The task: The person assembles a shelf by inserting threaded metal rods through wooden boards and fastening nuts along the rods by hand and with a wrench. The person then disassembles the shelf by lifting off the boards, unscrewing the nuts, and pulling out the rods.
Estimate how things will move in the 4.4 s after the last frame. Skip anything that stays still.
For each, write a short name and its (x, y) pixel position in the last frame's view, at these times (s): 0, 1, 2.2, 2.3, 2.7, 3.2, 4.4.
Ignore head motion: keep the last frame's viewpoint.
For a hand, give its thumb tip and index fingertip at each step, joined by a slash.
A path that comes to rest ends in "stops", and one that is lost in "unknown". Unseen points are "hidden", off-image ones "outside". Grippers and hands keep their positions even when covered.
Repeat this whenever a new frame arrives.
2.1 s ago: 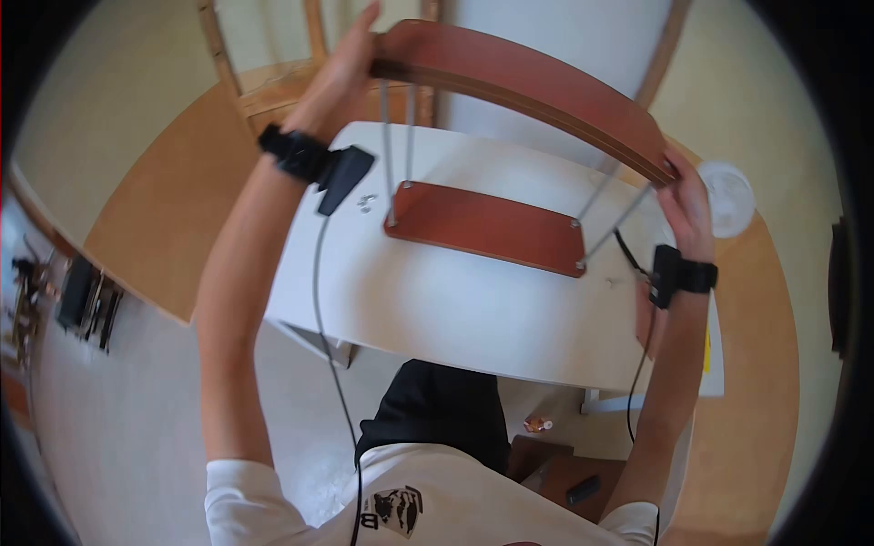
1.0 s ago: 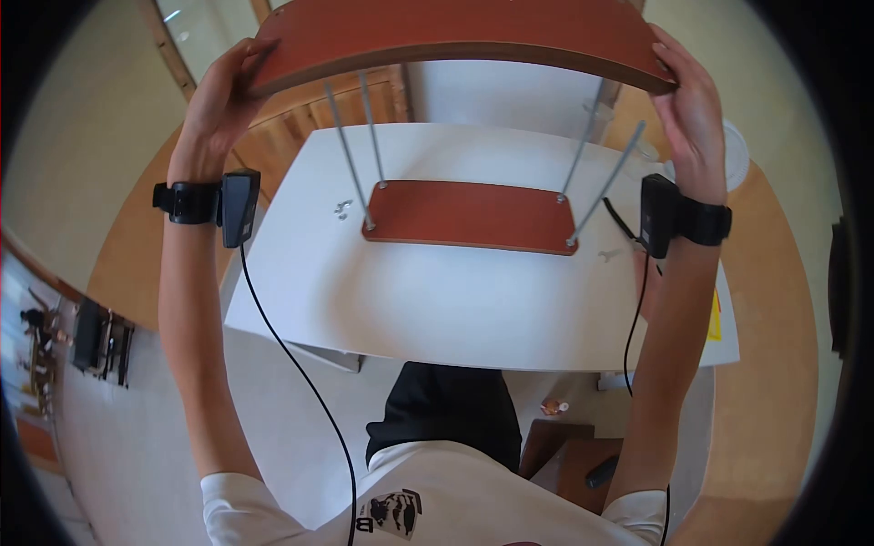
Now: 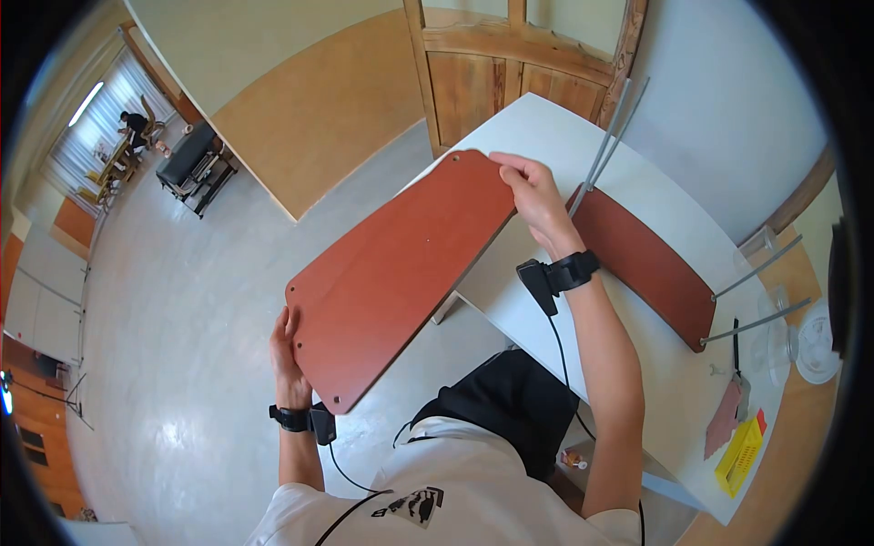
stack of red-brown wooden boards: (399, 270) (407, 248) (431, 210) stops
red wooden board with dark underside: (647, 266) (647, 266) (647, 266) (647, 266) (647, 266) (642, 262) (664, 292)
threaded metal rod: (606, 139) (606, 139) (606, 139) (606, 139) (606, 139) (606, 139) (623, 159)
threaded metal rod: (757, 322) (757, 322) (757, 322) (757, 322) (757, 322) (757, 322) (768, 281)
left hand: (287, 308)/(307, 296) (341, 286)/(348, 280) (369, 252)/(376, 249) (368, 252)/(376, 250) (410, 245)/(385, 208) (461, 267)/(452, 218) (585, 252)/(588, 232)
right hand: (502, 166)/(491, 156) (481, 169)/(479, 158) (535, 232)/(533, 217) (549, 241)/(548, 228) (613, 281)/(621, 255) (637, 282)/(640, 252) (643, 270)/(648, 252)

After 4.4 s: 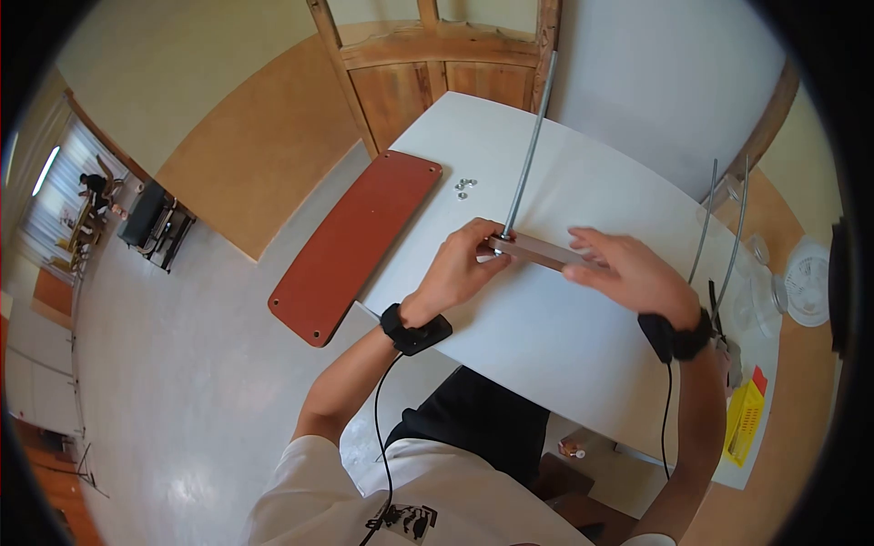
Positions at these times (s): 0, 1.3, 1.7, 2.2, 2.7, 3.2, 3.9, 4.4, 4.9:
red wooden board with dark underside: (615, 277) (601, 267) (605, 260) (602, 267) (598, 281) (604, 274) stops
threaded metal rod: (533, 145) (516, 151) (511, 154) (508, 157) (516, 151) (520, 147) (523, 142) (527, 138) (529, 137)
threaded metal rod: hidden (517, 166) (508, 184) (504, 182) (514, 172) (519, 165) (525, 156) (531, 147) (531, 151)
threaded metal rod: (736, 243) hidden hidden (700, 254) (714, 261) (717, 223) (723, 224) (729, 227) (730, 228)
threaded metal rod: (706, 225) (675, 224) (661, 222) (662, 219) (681, 228) (685, 222) (692, 228) (697, 228) (699, 231)
left hand: (507, 257)/(508, 234) (491, 238)/(509, 255) (491, 234)/(517, 255) (484, 249)/(516, 264) (477, 255)/(501, 266) (489, 252)/(496, 252) (485, 243)/(500, 246) (490, 237)/(509, 247) (488, 236)/(502, 240)
right hand: (573, 266)/(581, 242) (504, 173)/(508, 169) (504, 175)/(505, 175) (503, 179)/(505, 174) (507, 184)/(509, 168) (508, 178)/(516, 166) (513, 177)/(521, 164) (515, 173)/(525, 164) (519, 171)/(528, 162)

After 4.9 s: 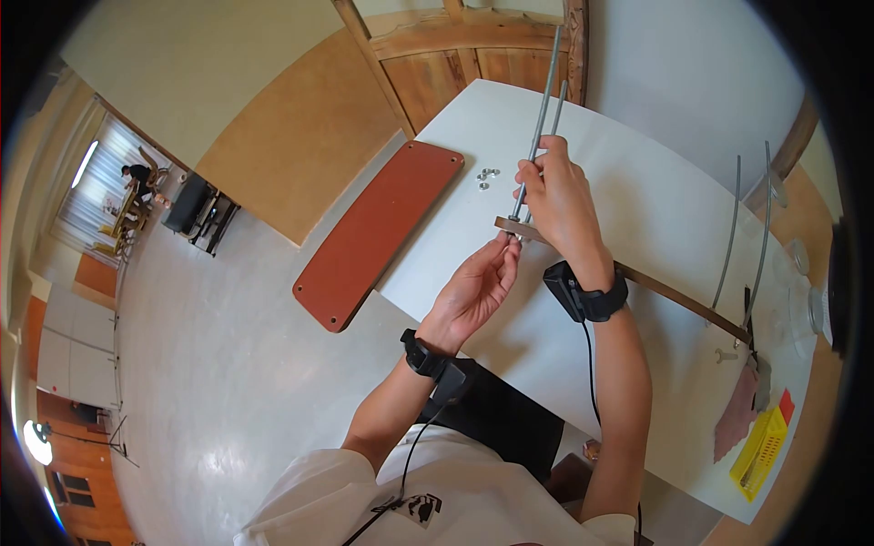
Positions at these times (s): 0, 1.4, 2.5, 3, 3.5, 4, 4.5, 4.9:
threaded metal rod: (539, 126) (544, 124) (545, 127) (544, 127) (547, 128) (540, 127) (515, 126) (531, 209)
threaded metal rod: (552, 141) (561, 140) (562, 144) (561, 145) (563, 145) (559, 148) (570, 157) (576, 160)
silver cap nut: (511, 236) (506, 237) hidden hidden hidden hidden (477, 209) (477, 209)
left hand: (494, 232)/(509, 237) (500, 234)/(514, 238) (490, 210)/(488, 205) (485, 211)/(486, 202) (507, 200)/(520, 213) (522, 201)/(530, 215) (490, 192)/(495, 202) (472, 246)/(469, 251)
right hand: (526, 163)/(538, 152) (527, 164)/(542, 160) (525, 165)/(542, 161) (527, 164)/(540, 153) (528, 164)/(541, 152) (555, 239)/(566, 214) (569, 249)/(579, 253) (575, 236)/(585, 235)

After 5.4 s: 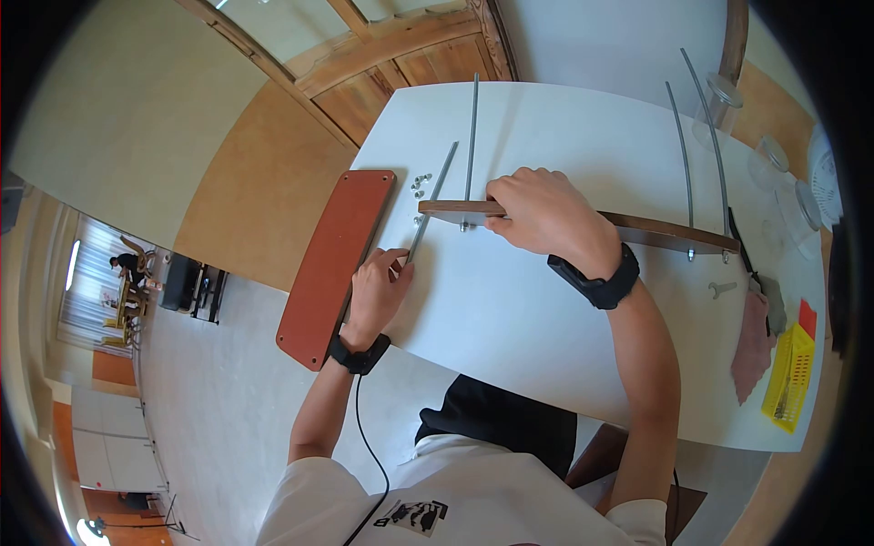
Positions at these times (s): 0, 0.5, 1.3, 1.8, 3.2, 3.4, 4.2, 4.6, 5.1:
red wooden board with dark underside: (587, 222) (569, 224) (555, 213) (559, 216) stops
threaded metal rod: (472, 142) (468, 152) (474, 147) (491, 146) stops
threaded metal rod: (716, 145) (710, 154) (698, 168) (711, 174) stops
threaded metal rod: (684, 158) (685, 175) hidden hidden (687, 200) stops
silver cap nut: (727, 257) (730, 254) (706, 252) (739, 273) (727, 269) stops
silver cap nut: (464, 227) (445, 233) (431, 217) (447, 216) stops
left hand: (409, 267)/(405, 255) (439, 188)/(442, 186) (437, 152)/(438, 161) (699, 265)/(696, 280) (694, 261)/(712, 276) stops
right hand: (499, 222)/(513, 213) (491, 221)/(509, 207) (691, 159)/(687, 175) (708, 168)/(697, 174) (708, 172)/(690, 164) (707, 173)/(690, 165) (707, 170)/(688, 159) stops

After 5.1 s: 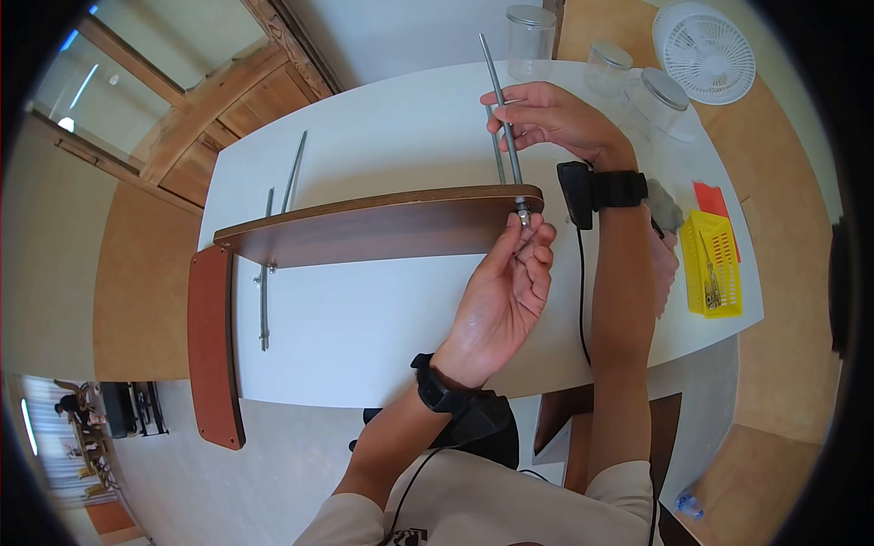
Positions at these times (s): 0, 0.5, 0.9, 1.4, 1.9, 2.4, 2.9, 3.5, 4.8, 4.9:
red wooden board with dark underside: (377, 225) (384, 228) (381, 229) (382, 230) (386, 227) (376, 222) (376, 222) (376, 222) (377, 201) (378, 199)
threaded metal rod: (291, 183) (286, 187) (288, 183) (287, 185) (286, 187) (285, 189) (285, 189) (285, 189) (277, 170) (277, 169)
threaded metal rod: (503, 112) (503, 107) (502, 111) (503, 111) (508, 103) (513, 94) (542, 44) (394, 139) (257, 301) (260, 304)
threaded metal rod: (497, 152) (488, 147) (490, 151) (490, 153) (486, 149) (486, 151) (486, 151) hidden (418, 163) (416, 162)
silver cap nut: (524, 218) (524, 219) (521, 220) (525, 219) (533, 247) hidden hidden (253, 300) stops
left hand: (506, 218)/(535, 217) (502, 210)/(536, 215) (503, 215)/(533, 216) (507, 214)/(540, 213) (503, 242)/(534, 250) (251, 321)/(248, 308) (243, 313)/(242, 302) (287, 336)/(300, 303) (247, 358)/(251, 365) (253, 358)/(256, 364)
right hand: (497, 108)/(480, 105) (491, 108)/(475, 106) (492, 106)/(473, 105) (492, 103)/(470, 106) (493, 95)/(470, 96) (493, 80)/(478, 79) (519, 29)/(501, 29) (293, 163)/(286, 150) (259, 253)/(262, 223) (259, 251)/(269, 223)

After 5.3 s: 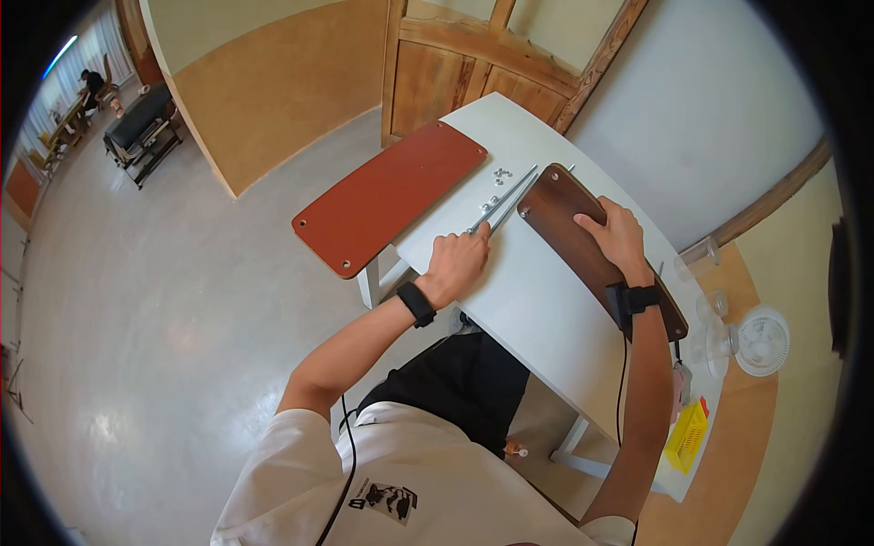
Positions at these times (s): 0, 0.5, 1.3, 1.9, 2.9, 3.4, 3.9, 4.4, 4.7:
red wooden board with dark underside: (601, 253) (682, 213) (706, 237) (652, 282) (612, 293) (613, 301) (611, 294) stops
threaded metal rod: (571, 169) (570, 183) (569, 213) (558, 177) (572, 163) stops
threaded metal rod: (661, 269) (692, 224) (745, 106) (737, 234) (709, 278) (709, 294) (709, 286) stops
silver cap nut: (524, 213) (597, 305) hidden hidden hidden (529, 247) (532, 245) stops
left hand: (484, 246)/(477, 231) (479, 238)/(476, 233) (623, 287)/(613, 253) (629, 273)/(631, 257) (592, 271)/(606, 261) (566, 242)/(561, 248) (560, 230)/(572, 246) (559, 226)/(570, 241) (569, 231)/(577, 243)
right hand: (581, 214)/(600, 213) (720, 199)/(725, 182) (783, 261)/(772, 235) (779, 329)/(781, 325) (579, 197)/(576, 194) (586, 200)/(591, 204) stops

